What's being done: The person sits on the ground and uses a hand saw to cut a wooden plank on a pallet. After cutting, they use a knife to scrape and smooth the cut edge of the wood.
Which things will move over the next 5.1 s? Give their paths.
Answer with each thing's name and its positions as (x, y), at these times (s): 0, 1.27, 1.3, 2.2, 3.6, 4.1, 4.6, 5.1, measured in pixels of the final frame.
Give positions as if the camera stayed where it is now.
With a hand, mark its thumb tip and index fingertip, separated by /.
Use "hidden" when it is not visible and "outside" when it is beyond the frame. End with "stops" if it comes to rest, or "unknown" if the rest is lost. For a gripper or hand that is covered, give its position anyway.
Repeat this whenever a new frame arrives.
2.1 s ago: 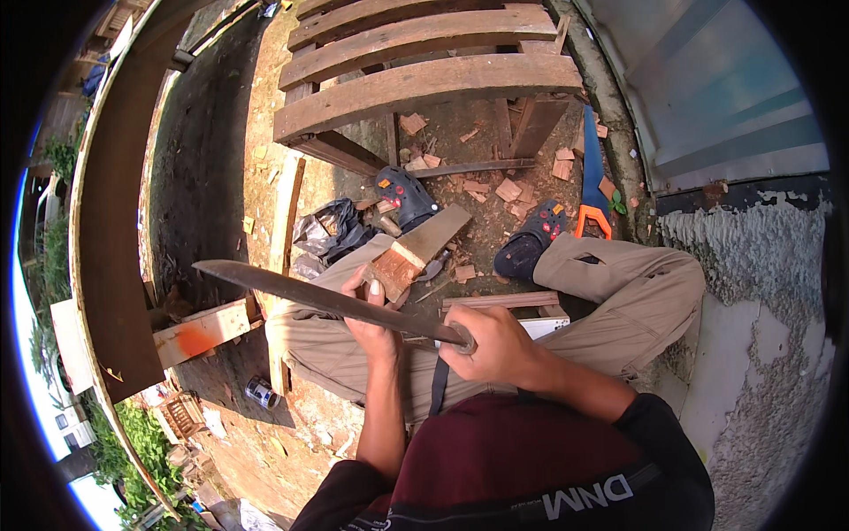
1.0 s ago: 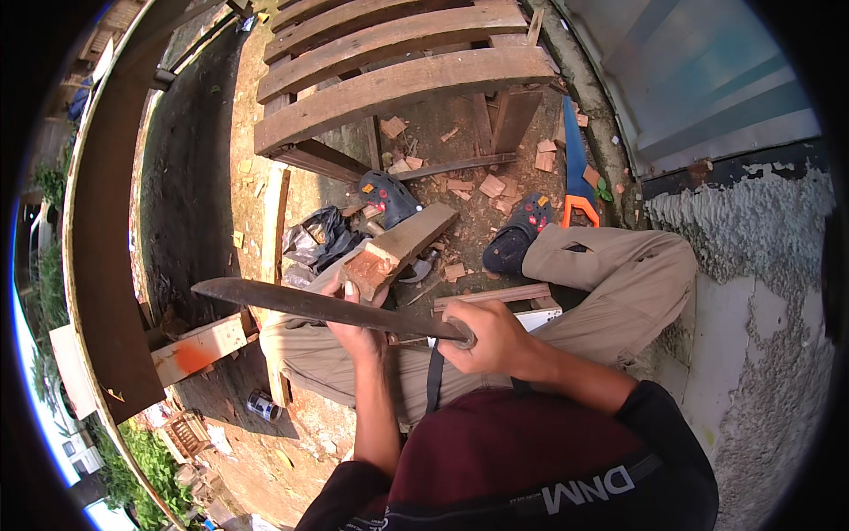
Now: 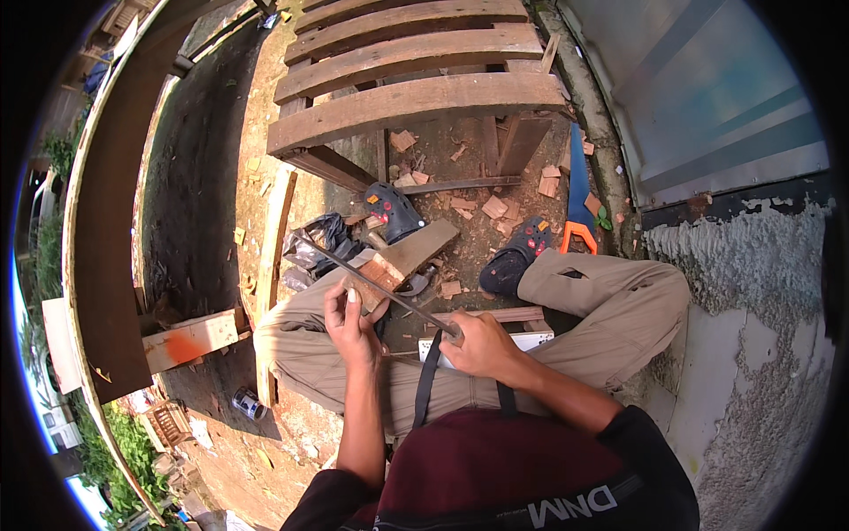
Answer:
machete with wooden handle: (382, 289) (372, 343) (388, 312) (368, 302) (380, 295) (371, 308) (339, 360) (399, 294)
notched wooden plank: (402, 260) (402, 268) (403, 267) (400, 265) (402, 266) (406, 269) (420, 268) (421, 269)
left hand: (351, 292)/(346, 280) (354, 308)/(346, 300) (353, 308)/(345, 299) (346, 307)/(339, 299) (350, 307)/(344, 299) (357, 318)/(351, 307) (376, 312)/(369, 303) (377, 317)/(370, 304)
right hand: (442, 344)/(451, 329) (445, 354)/(451, 340) (446, 351)/(452, 337) (436, 347)/(447, 334) (450, 342)/(457, 331) (438, 366)/(450, 351) (437, 379)/(445, 362) (462, 342)/(468, 326)

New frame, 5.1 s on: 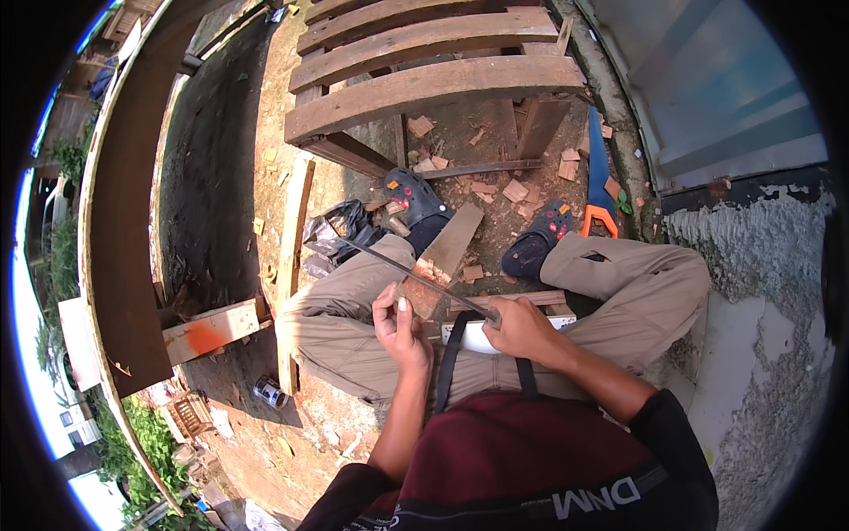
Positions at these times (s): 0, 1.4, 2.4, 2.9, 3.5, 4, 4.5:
machete with wooden handle: (422, 280) (366, 316) (421, 281) (430, 267) (494, 218) (524, 139) (654, 133)
notched wooden plank: (443, 255) (432, 252) (433, 260) (429, 254) (434, 215) (489, 267) (497, 281)
left hand: (400, 303)/(393, 291) (385, 293)/(381, 288) (389, 291)/(385, 284) (406, 297)/(377, 271) (463, 217)/(414, 180) (525, 294)/(506, 237) (524, 280)/(508, 227)
right hand: (485, 327)/(491, 311) (466, 360)/(474, 341) (481, 330)/(490, 320) (467, 327)/(476, 326) (510, 313)/(526, 302) (497, 299)/(517, 267) (608, 246)/(632, 215)

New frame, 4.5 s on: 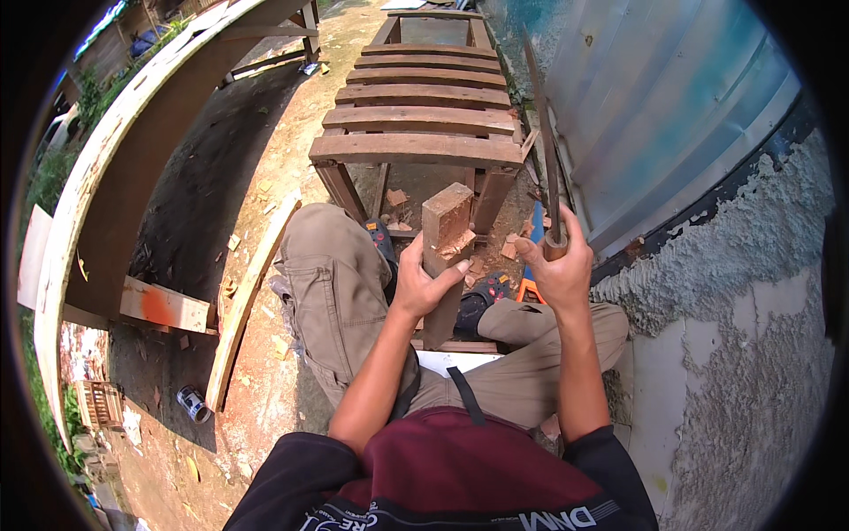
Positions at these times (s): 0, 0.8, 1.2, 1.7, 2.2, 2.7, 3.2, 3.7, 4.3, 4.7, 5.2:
machete with wooden handle: (548, 159) (432, 280) (489, 246) (545, 229) (508, 258) (517, 268) stops
notched wooden plank: (444, 265) (465, 261) (452, 276) (439, 262) (444, 231) (447, 155) (477, 92) (448, 47) (432, 45) (431, 49) (436, 51)
left hand: (464, 263)/(457, 230) (492, 280)/(485, 244) (480, 259)/(484, 233) (414, 224)/(442, 192) (433, 141)/(441, 141) (426, 74)/(412, 87) (385, 43)/(393, 53) (378, 41)/(375, 49) (368, 51)/(357, 57) (368, 49)/(362, 56) (367, 49)/(353, 55)
right hand: (522, 230)/(541, 220) (513, 280)/(519, 264) (555, 241)/(562, 229) (528, 244)/(528, 260) (506, 271)/(515, 273) (513, 270)/(532, 245) (585, 161)/(587, 160) (532, 57)/(532, 59) (500, 41)/(506, 45) (503, 48)/(507, 56) (503, 54)/(506, 63)

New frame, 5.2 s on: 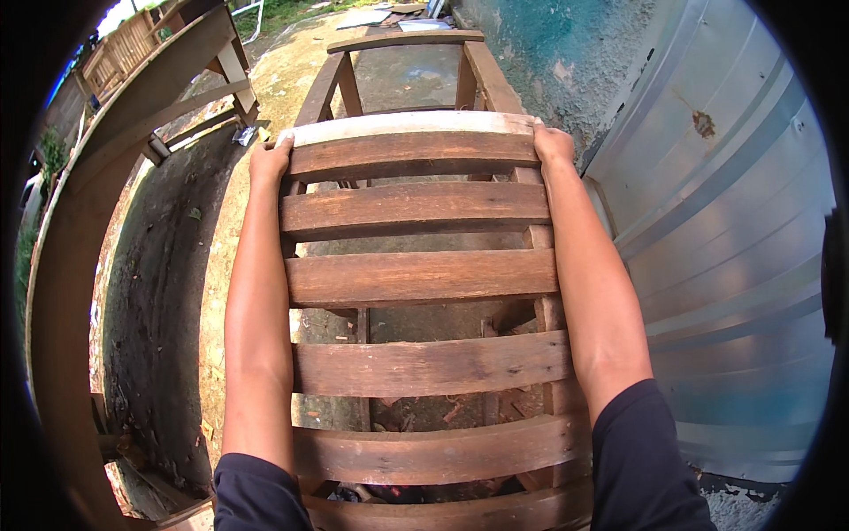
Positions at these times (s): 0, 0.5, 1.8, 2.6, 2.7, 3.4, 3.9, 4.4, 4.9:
notched wooden plank: (414, 123) (415, 120) (427, 103) outside outside (530, 505) (532, 470) (510, 476) (465, 475)
blue hand saw with orange handle: (583, 483) (583, 483) (583, 483) (583, 483) (583, 483) (583, 483) (569, 432) (586, 447) outside
left hand: (291, 135)/(273, 146) (274, 137)/(290, 142) (250, 121)/(274, 131) outside outside/(574, 527) (604, 492)/(617, 432) (591, 468)/(581, 421) (593, 473)/(565, 425) (589, 448)/(522, 413)
right hand: (535, 119)/(538, 133) (555, 109)/(564, 141) (597, 110)/(596, 115) outside outside (560, 523)/(567, 519) (548, 471)/(549, 461) (568, 476)/(574, 469) outside

